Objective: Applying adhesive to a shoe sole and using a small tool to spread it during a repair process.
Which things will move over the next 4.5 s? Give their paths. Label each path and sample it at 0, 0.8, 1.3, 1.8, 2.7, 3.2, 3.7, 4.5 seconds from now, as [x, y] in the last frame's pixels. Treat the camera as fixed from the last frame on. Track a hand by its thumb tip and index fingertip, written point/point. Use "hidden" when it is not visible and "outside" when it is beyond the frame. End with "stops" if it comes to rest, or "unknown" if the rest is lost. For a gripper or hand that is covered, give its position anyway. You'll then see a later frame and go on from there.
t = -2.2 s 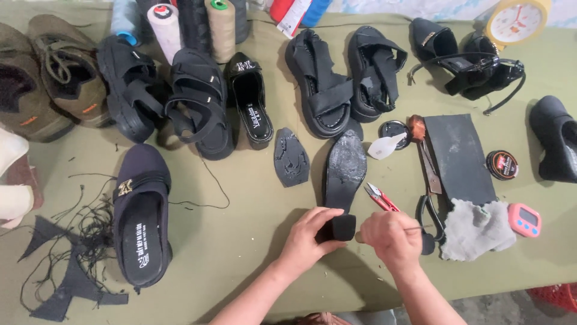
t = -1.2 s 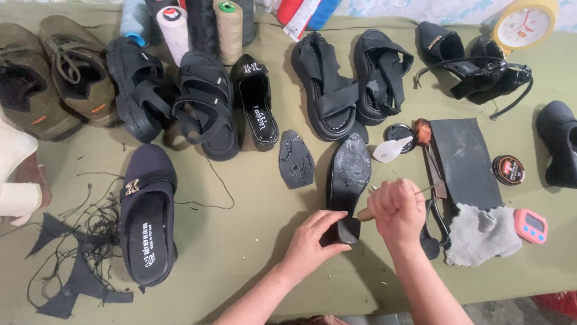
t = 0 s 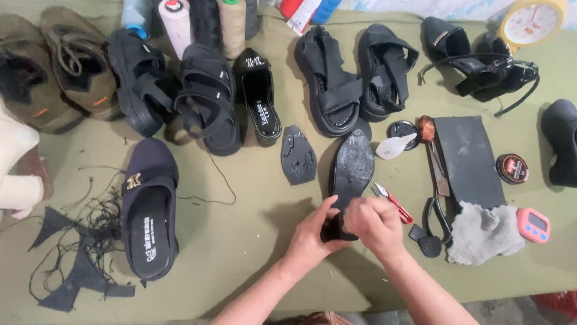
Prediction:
wooden-handled awl: [370, 218] [369, 212] [388, 222] [389, 216] [366, 200] [382, 198] [373, 206] [409, 212]
left hand: [351, 246]/[335, 198] [349, 245]/[333, 198] [352, 247]/[340, 204] [350, 246]/[340, 206] [350, 247]/[336, 202] [350, 247]/[335, 202] [352, 247]/[337, 203] [351, 245]/[347, 212]
right hand: [360, 208]/[367, 227] [361, 197]/[372, 219] [391, 205]/[395, 233] [400, 197]/[387, 224] [363, 183]/[368, 209] [386, 179]/[382, 207] [368, 189]/[370, 214] [405, 195]/[412, 219]

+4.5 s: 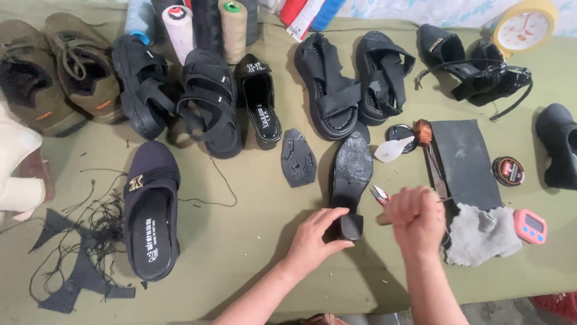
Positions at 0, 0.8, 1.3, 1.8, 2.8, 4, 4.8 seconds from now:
wooden-handled awl: [409, 211] [379, 227] [410, 196] [413, 210] [365, 199] [387, 227] [390, 205]
right hand: [406, 194]/[412, 218] [361, 220]/[356, 220] [403, 199]/[404, 182] [431, 187]/[418, 194] [360, 183]/[367, 209] [388, 217]/[393, 226] [394, 188]/[392, 214]

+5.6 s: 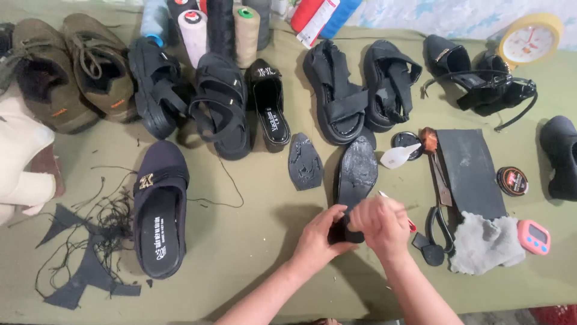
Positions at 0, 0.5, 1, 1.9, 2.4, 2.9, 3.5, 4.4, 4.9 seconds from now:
wooden-handled awl: [379, 218] [389, 228] [381, 209] [384, 214] [387, 211] [383, 223] [370, 203] [397, 214] [383, 253]
left hand: [358, 246]/[347, 211] [358, 246]/[345, 209] [356, 246]/[345, 208] [356, 246]/[352, 215] [357, 246]/[351, 216] [358, 247]/[349, 212] [358, 249]/[346, 212] [357, 248]/[345, 209] [344, 244]/[337, 208]
right hand: [372, 200]/[376, 221] [395, 212]/[394, 236] [381, 198]/[383, 221] [377, 199]/[381, 223] [380, 194]/[385, 223] [377, 204]/[380, 228] [366, 193]/[375, 208] [392, 206]/[393, 224] [381, 226]/[361, 217]

